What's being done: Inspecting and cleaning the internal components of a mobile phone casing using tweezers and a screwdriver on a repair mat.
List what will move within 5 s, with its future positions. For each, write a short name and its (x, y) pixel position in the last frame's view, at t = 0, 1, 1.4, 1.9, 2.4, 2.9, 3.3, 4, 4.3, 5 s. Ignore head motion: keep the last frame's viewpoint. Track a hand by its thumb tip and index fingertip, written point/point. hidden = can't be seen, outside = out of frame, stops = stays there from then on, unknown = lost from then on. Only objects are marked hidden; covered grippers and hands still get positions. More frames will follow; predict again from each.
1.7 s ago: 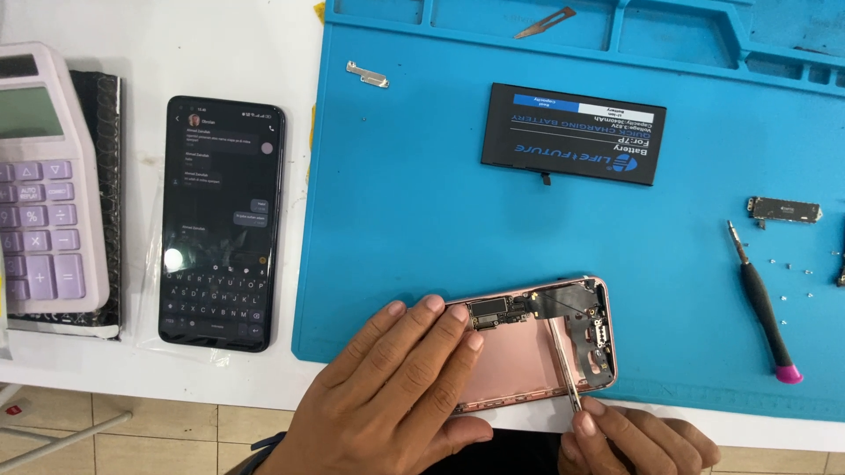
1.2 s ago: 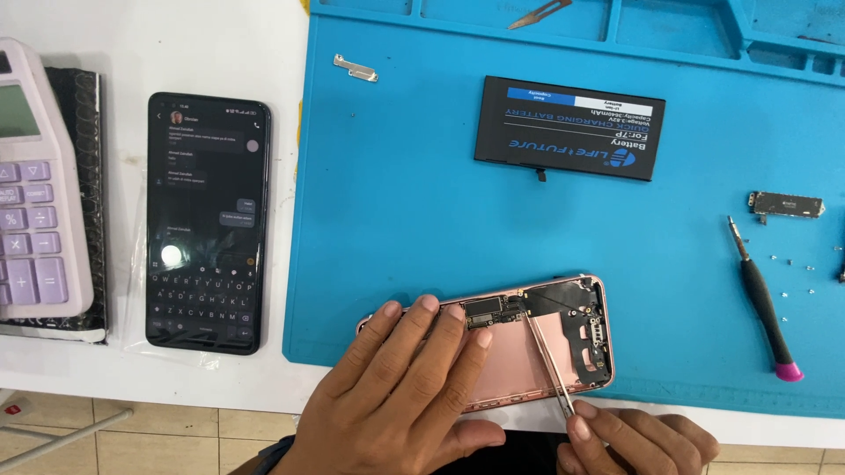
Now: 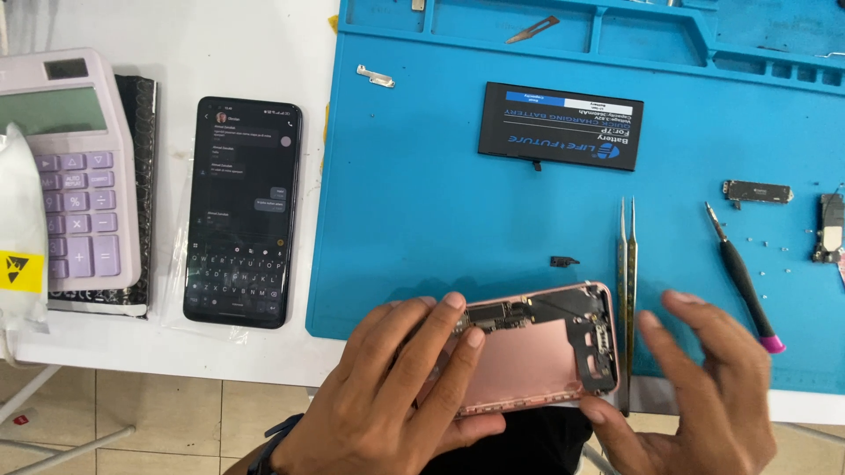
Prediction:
rose gold phone casing: (499, 352) outside outside outside outside outside outside outside outside outside
left hand: (511, 432)/(475, 338) outside outside outside outside outside outside outside outside/(423, 449) outside
right hand: (590, 396)/(656, 322) outside outside outside outside outside outside outside outside outside

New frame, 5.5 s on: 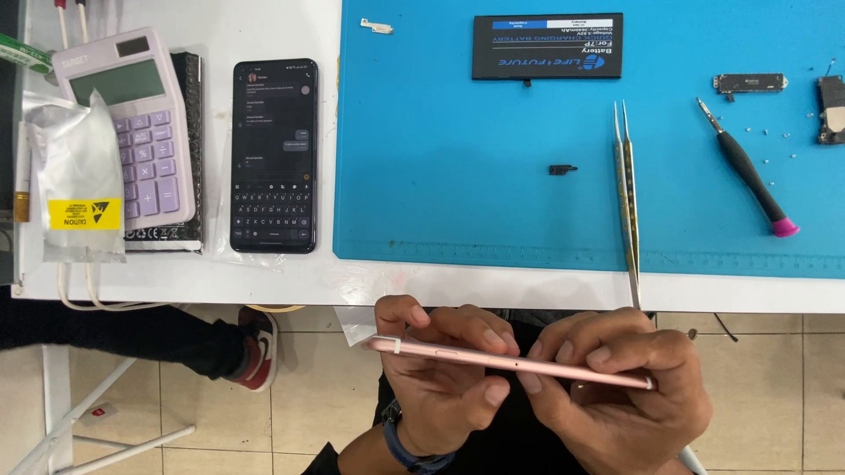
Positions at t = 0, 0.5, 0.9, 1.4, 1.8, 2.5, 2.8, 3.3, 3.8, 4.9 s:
rose gold phone casing: (510, 363) (509, 366) (488, 381) (478, 386) (477, 389) (480, 391) (471, 394) (474, 390) (471, 409) (470, 381)
left hand: (505, 381)/(427, 328) (452, 363)/(410, 330) (490, 365)/(455, 318) (490, 368)/(460, 341) (491, 373)/(462, 343) (485, 379)/(447, 342) (462, 390)/(408, 358) (470, 389)/(410, 345) (503, 426)/(406, 382) (506, 401)/(416, 341)
right hand: (519, 372)/(597, 366) (530, 362)/(574, 337) (517, 389)/(513, 394) (516, 396)/(519, 405) (514, 400)/(485, 380) (523, 408)/(524, 416) (510, 405)/(488, 393) (513, 400)/(491, 389) (520, 412)/(494, 398) (515, 404)/(494, 392)

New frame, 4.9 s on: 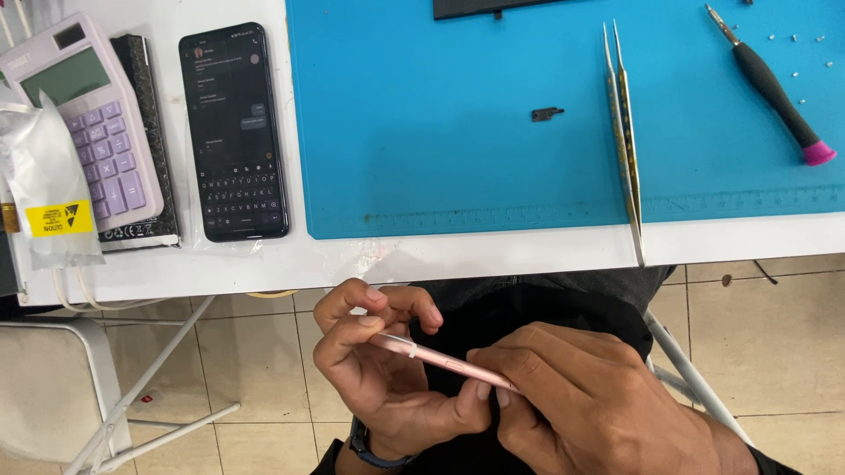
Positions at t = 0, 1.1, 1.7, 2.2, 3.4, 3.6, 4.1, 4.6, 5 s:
rose gold phone casing: (442, 362) (483, 350) (480, 348) (452, 318) (451, 299) (469, 300) (453, 219) stops
metal tweezers: (623, 142) (623, 142) (623, 142) (623, 142) (623, 142) (623, 142) (623, 118) (729, 145) (704, 143)
left hand: (483, 380)/(379, 323) (458, 338)/(401, 235) (451, 337)/(413, 219) (416, 328)/(349, 237) (483, 400)/(448, 308) (487, 323)/(503, 279) (515, 292)/(511, 183) (523, 273)/(533, 164) (527, 264)/(532, 163)
right hand: (492, 383)/(472, 370) (535, 353)/(490, 345) (539, 343)/(495, 331) (518, 335)/(516, 339) (529, 298)/(481, 244) (553, 283)/(504, 218) (612, 163)/(648, 118) (765, 146)/(751, 151) (737, 146)/(710, 147)

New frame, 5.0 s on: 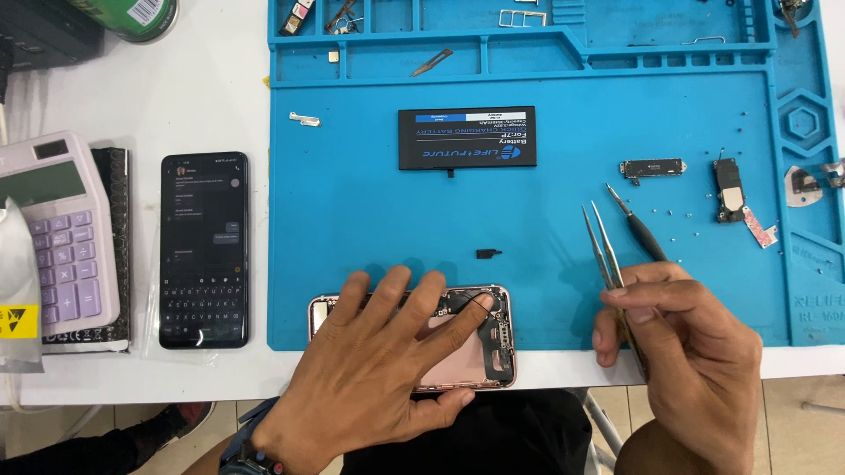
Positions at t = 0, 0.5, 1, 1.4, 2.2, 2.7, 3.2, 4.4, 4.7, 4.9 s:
rose gold phone casing: (412, 339) (414, 338) (411, 337) (410, 335) (412, 331) (410, 332) (405, 332) (419, 333) (405, 338) (381, 340)
metal tweezers: (614, 284) (602, 263) (578, 269) stops
black screwdriver with pink cap: (647, 240) (647, 240) (647, 240) (647, 240) (647, 240) (647, 240) (647, 240) (704, 263) outside (829, 310)
left hand: (473, 388)/(478, 300) (474, 393)/(477, 308) (475, 386)/(482, 323) (468, 380)/(494, 336) (468, 374)/(497, 350) (469, 375)/(500, 349) (465, 386)/(491, 353) (419, 396)/(394, 317) (397, 396)/(360, 300) (301, 346)/(303, 294)
right hand: (632, 303)/(613, 304) (602, 278)/(585, 263) (509, 377)/(507, 347) (508, 400)/(521, 358) (560, 354)/(570, 348) (580, 323)/(605, 317) (664, 316)/(696, 317) (736, 292)/(776, 297) outside (835, 310)/outside

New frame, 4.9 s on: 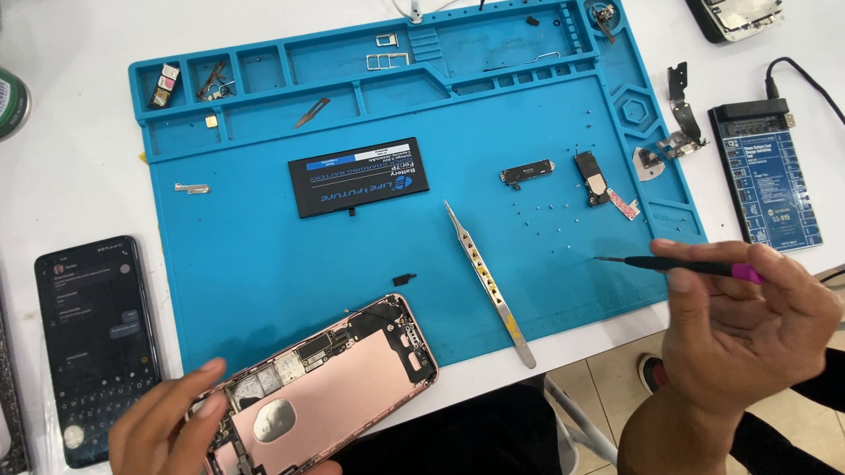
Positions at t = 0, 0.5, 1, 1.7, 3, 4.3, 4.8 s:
rose gold phone casing: (321, 392) (360, 359) (358, 353) (358, 353) (358, 353) (344, 434) (321, 405)
black screwdriver with pink cap: (680, 265) (661, 248) (647, 280) (553, 355) (548, 406) (476, 379) (538, 364)
left hand: (233, 425)/(225, 368) (372, 423)/(284, 355) (397, 430)/(324, 384) (447, 412)/(432, 414) (433, 415)/(419, 418) outside/(233, 441) (290, 433)/(205, 402)
right hand: (680, 266)/(756, 253) (620, 239)/(716, 239) (599, 283)/(734, 248) (511, 374)/(618, 303) (492, 396)/(619, 381) (475, 380)/(480, 383) (492, 360)/(494, 342)

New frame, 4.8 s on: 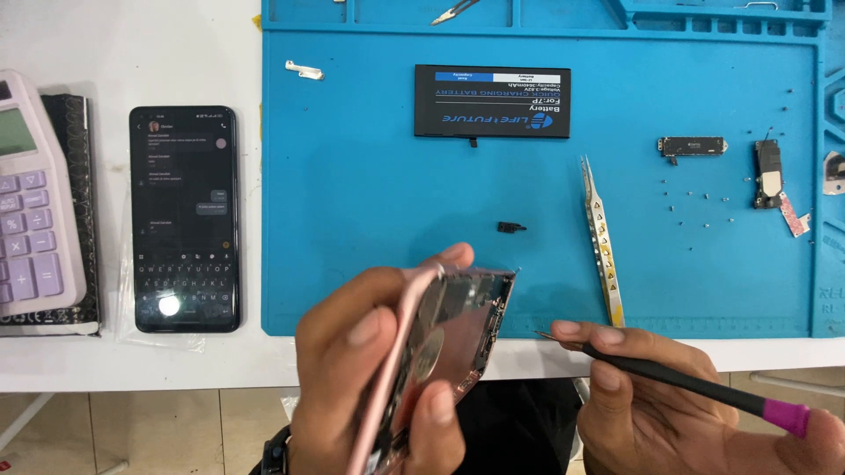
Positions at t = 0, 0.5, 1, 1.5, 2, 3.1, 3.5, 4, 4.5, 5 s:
rose gold phone casing: (442, 356) (538, 343) (527, 315) (538, 311) (517, 301) (420, 232) (437, 236) (450, 242) (457, 235) (433, 273)
black screwdriver with pink cap: (667, 376) (693, 376) (604, 380) (606, 377) (630, 377) (537, 405) (629, 360) (680, 279) (719, 288) (642, 405)
left hand: (424, 385)/(363, 329) (513, 379)/(476, 330) (494, 358)/(491, 297) (477, 360)/(512, 286) (491, 352)/(435, 322) (449, 348)/(424, 311) (448, 349)/(434, 280) (447, 348)/(437, 293) (443, 350)/(445, 325) (447, 380)/(409, 371)
right hand: (606, 354)/(608, 334) (626, 360)/(611, 350) (640, 388)/(543, 347) (691, 392)/(574, 320) (595, 383)/(724, 327) (523, 387)/(514, 375) (601, 331)/(602, 334) (637, 266)/(670, 279) (652, 265)/(689, 254) (546, 392)/(593, 301)

